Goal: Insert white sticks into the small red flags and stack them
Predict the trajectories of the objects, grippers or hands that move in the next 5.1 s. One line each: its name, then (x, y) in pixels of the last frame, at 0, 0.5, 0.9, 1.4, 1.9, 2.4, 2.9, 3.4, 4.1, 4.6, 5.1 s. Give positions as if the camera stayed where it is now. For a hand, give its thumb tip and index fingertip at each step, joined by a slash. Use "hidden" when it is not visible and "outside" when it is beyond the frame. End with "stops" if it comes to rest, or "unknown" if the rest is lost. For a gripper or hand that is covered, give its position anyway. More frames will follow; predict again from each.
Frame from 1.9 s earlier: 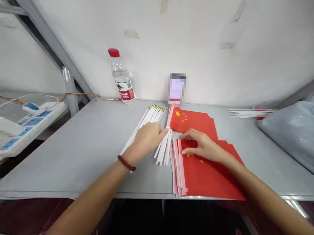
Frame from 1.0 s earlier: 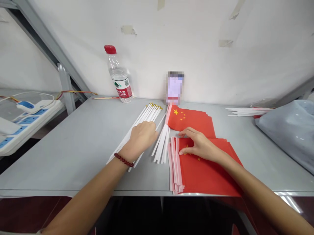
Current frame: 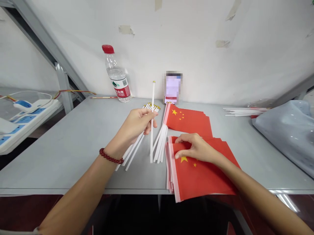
white stick with gold tip: (153, 121) (156, 115) (159, 115) (160, 117) (161, 119) (160, 116) (159, 117) (162, 119) (165, 122) stops
small red flag: (204, 169) (203, 177) (203, 177) (202, 177) (201, 179) (203, 170) (204, 175) (204, 178) (204, 181) (205, 183) (207, 183)
left hand: (159, 113)/(156, 120) (164, 113)/(161, 120) (166, 115)/(163, 122) (167, 116)/(165, 123) (170, 119)/(165, 125) (168, 116)/(164, 123) (165, 114)/(164, 120) (169, 117)/(165, 123) (173, 120)/(168, 126) stops
right hand: (174, 157)/(176, 148) (173, 162)/(175, 160) (173, 162)/(175, 161) (173, 162)/(176, 163) (172, 163)/(178, 165) (176, 150)/(170, 149) (175, 159)/(180, 162) (174, 163)/(179, 165) (174, 166)/(179, 167) (174, 163)/(174, 167) (178, 161)/(180, 168)

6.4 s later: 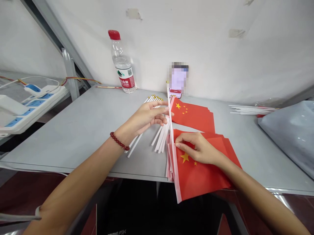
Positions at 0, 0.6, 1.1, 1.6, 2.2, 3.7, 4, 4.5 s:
white stick with gold tip: (171, 127) (168, 136) (176, 156) (177, 142) (184, 125) (165, 124) stops
small red flag: (203, 168) (205, 170) (201, 161) (204, 140) (211, 130) (192, 116) stops
white stick with gold tip: hidden hidden hidden hidden hidden (144, 127) (147, 129) (150, 122)
left hand: (170, 109)/(170, 106) (158, 101)/(145, 80) (177, 123)/(178, 109) (179, 127)/(180, 121) (177, 137)/(161, 137) (152, 117)/(148, 121) (147, 122)/(146, 126) (156, 113)/(151, 120)
right hand: (177, 145)/(180, 151) (176, 148)/(179, 155) (178, 132)/(180, 141) (191, 112)/(191, 119) (212, 100)/(210, 106) (174, 159)/(180, 142) (171, 158)/(179, 147) (168, 155)/(178, 149)

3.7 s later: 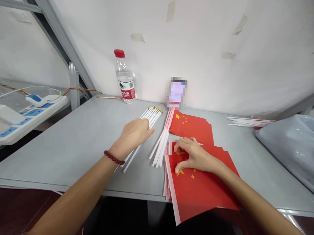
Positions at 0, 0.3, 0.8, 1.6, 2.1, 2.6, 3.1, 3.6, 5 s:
white stick with gold tip: (144, 138) (146, 140) (150, 134) (154, 114) (156, 118) (158, 119) (159, 118) (161, 118) (161, 122)
left hand: (152, 129)/(147, 133) (147, 133)/(146, 137) (156, 124)/(151, 132) (163, 114)/(160, 121) (162, 115)/(162, 118) (167, 118)/(164, 121) (171, 125)/(164, 119) (175, 126)/(166, 122) (174, 126)/(166, 122)
right hand: (174, 174)/(180, 155) (170, 173)/(179, 161) (168, 169)/(178, 163) (171, 158)/(173, 159) (173, 163)/(174, 164) (172, 164)/(173, 166) (173, 165)/(173, 167) (173, 163)/(172, 165) (171, 165)/(173, 169)

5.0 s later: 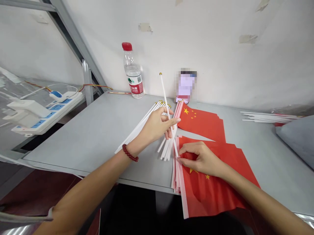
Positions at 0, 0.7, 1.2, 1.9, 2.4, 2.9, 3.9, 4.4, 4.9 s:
white stick with gold tip: (169, 116) (170, 114) (172, 119) (171, 116) (171, 113) (165, 102) (168, 109) (169, 110) (171, 111)
left hand: (182, 120)/(174, 116) (183, 120)/(175, 117) (184, 121)/(177, 119) (183, 119)/(176, 117) (185, 119)/(176, 117) (181, 113)/(173, 111) (183, 116)/(176, 109) (184, 117)/(177, 111) (185, 119)/(179, 112)
right hand: (179, 159)/(181, 163) (179, 160)/(181, 163) (178, 162)/(180, 166) (179, 162)/(181, 166) (182, 161)/(181, 165) (186, 155)/(187, 163) (186, 151)/(188, 154) (186, 153)/(186, 156) (186, 154)/(186, 157)

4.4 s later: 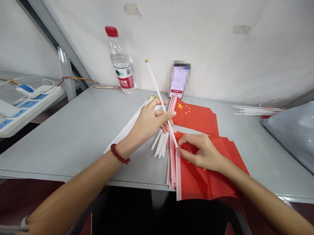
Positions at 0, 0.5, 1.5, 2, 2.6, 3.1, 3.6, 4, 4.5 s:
white stick with gold tip: (162, 104) (164, 105) (163, 107) (164, 105) (164, 106) (164, 108) (163, 101) (163, 104) (170, 123)
small red flag: (208, 171) (208, 172) (209, 178) stops
left hand: (177, 111)/(170, 105) (178, 114)/(172, 106) (179, 114)/(167, 111) (180, 115)/(173, 113) (178, 115)/(170, 116) (178, 114)/(169, 115) (181, 114)/(170, 112) (178, 113)/(168, 114) (180, 134)/(177, 131)

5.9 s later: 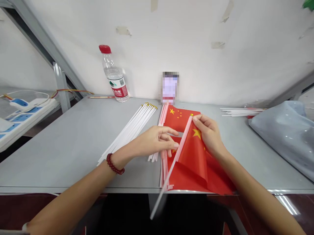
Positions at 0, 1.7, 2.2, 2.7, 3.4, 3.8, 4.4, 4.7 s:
white stick with gold tip: (173, 163) (158, 130) (158, 130) (158, 130) hidden hidden hidden hidden
small red flag: (196, 153) (186, 121) stops
white stick with gold tip: hidden hidden (140, 134) (141, 135) (142, 103) (140, 105) (148, 108) (151, 111)
small red flag: (201, 175) (201, 175) (201, 175) (201, 175) (201, 175) (195, 164) (196, 167) (196, 168)
left hand: (180, 144)/(182, 135) (141, 127)/(142, 126) (141, 129)/(143, 128) (142, 129)/(142, 134) (147, 102)/(148, 109) (148, 103)/(149, 109) (157, 108)/(158, 118) (160, 110)/(160, 120)

